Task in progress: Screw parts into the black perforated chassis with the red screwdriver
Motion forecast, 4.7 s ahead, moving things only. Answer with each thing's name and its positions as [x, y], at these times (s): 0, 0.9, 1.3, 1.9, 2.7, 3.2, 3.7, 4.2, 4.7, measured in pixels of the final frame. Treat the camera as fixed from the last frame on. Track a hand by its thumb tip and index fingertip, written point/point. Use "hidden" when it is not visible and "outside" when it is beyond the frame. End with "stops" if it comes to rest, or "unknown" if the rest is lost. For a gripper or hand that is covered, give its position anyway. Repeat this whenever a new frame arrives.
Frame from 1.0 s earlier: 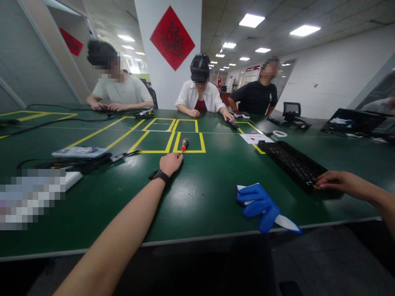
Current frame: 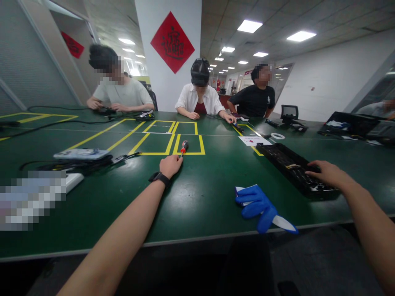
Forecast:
black perforated chassis: [297, 169] [297, 169] [297, 169] [297, 169] [273, 162] [254, 157] [201, 163] stops
red and black screwdriver: [183, 150] [184, 149] [183, 149] [184, 149] [182, 149] [182, 150] [168, 147] [207, 131] [218, 141]
small beige strip part: [293, 167] [293, 167] [293, 167] [293, 167] [267, 156] [248, 148] [203, 156] stops
left hand: [183, 157]/[179, 163] [183, 158]/[179, 164] [183, 158]/[179, 164] [183, 158]/[179, 164] [185, 159]/[179, 164] [183, 159]/[179, 164] [169, 150]/[176, 158] [198, 150]/[196, 158] [200, 167]/[197, 168]
right hand: [305, 172]/[307, 167] [318, 185]/[315, 183] [321, 181]/[319, 179] [315, 185]/[313, 183] unknown

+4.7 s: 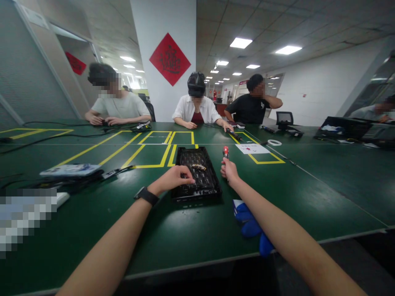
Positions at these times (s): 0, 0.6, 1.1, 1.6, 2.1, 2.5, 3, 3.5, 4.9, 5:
red and black screwdriver: [212, 154] [224, 162] [219, 163] [219, 166] [221, 166] [219, 165] [219, 166] stops
small beige strip part: [199, 167] [199, 167] [199, 167] [199, 167] [200, 167] [197, 168] [196, 168] [195, 172] [191, 191] [192, 191]
left hand: [194, 181]/[191, 182] [190, 190]/[189, 190] [190, 192]/[188, 192] [191, 175]/[189, 175] [192, 166]/[197, 162] [191, 168]/[189, 166] [190, 169]/[190, 164] [184, 164]/[187, 162] [181, 168]/[180, 160] [181, 168]/[180, 160]

